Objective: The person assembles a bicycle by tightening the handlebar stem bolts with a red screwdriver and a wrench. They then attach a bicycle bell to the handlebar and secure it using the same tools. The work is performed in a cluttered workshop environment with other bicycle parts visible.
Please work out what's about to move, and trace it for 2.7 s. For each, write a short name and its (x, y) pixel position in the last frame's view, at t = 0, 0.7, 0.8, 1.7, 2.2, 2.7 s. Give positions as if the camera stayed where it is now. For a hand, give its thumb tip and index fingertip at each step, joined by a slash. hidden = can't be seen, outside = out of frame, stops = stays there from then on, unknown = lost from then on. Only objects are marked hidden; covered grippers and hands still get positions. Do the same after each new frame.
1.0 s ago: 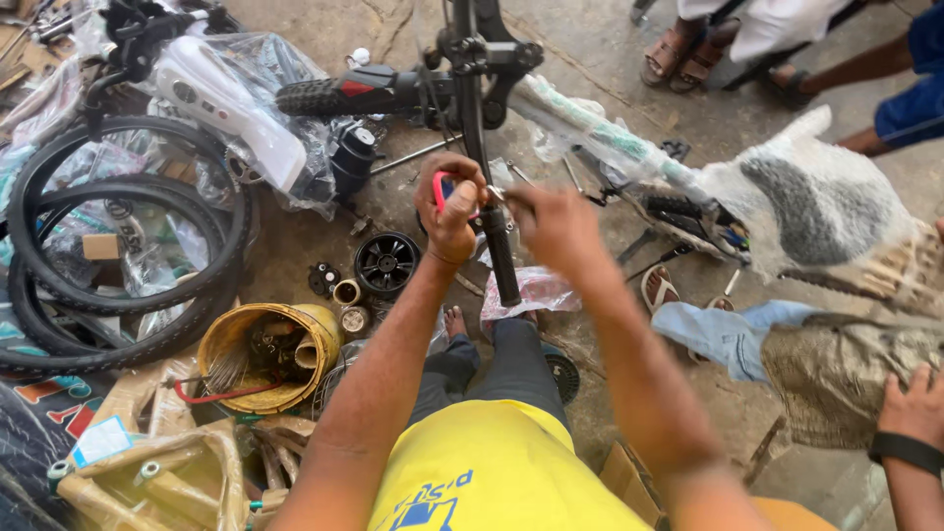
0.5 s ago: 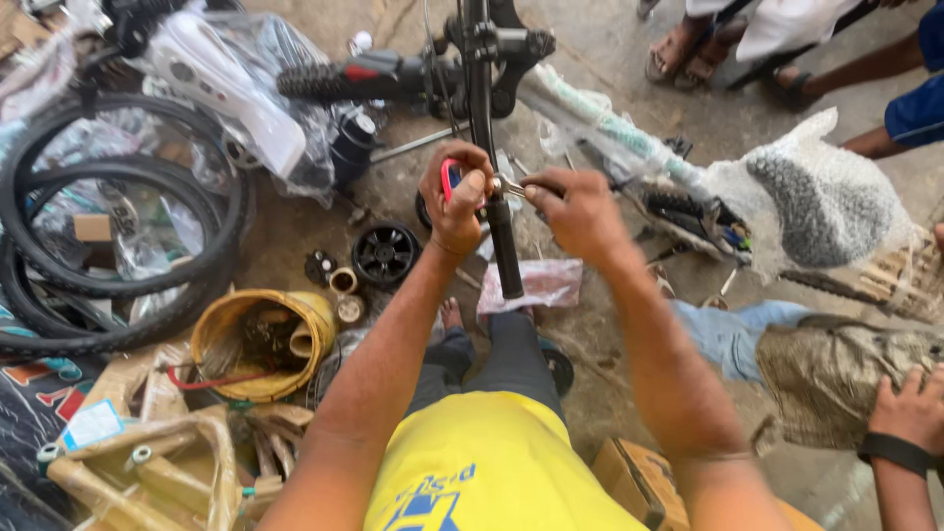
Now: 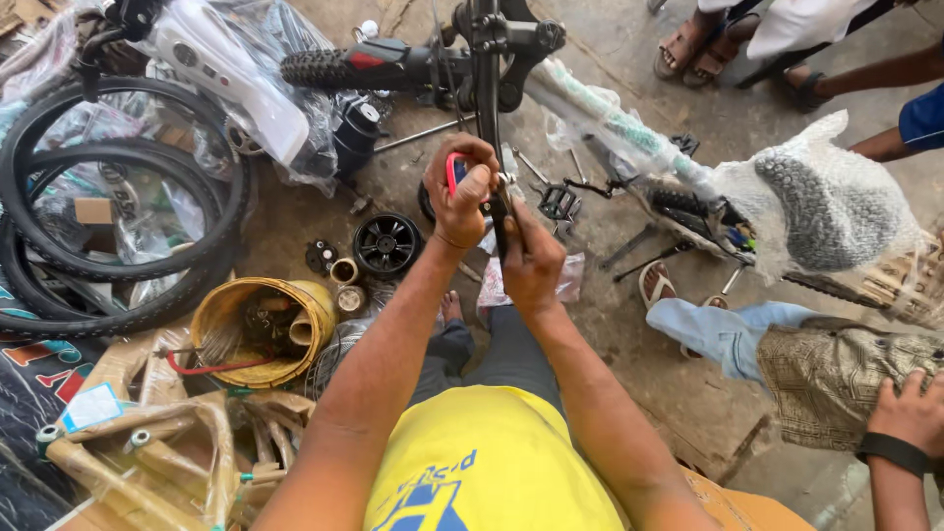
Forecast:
small metal wrench: (507, 198) (509, 200) (510, 199) (521, 193) (506, 200) (525, 178)
right hand: (515, 224)/(518, 203) (516, 223)/(519, 201) (526, 222)/(527, 203) (536, 209)/(533, 193) (516, 226)/(519, 200) (541, 174)/(537, 168)

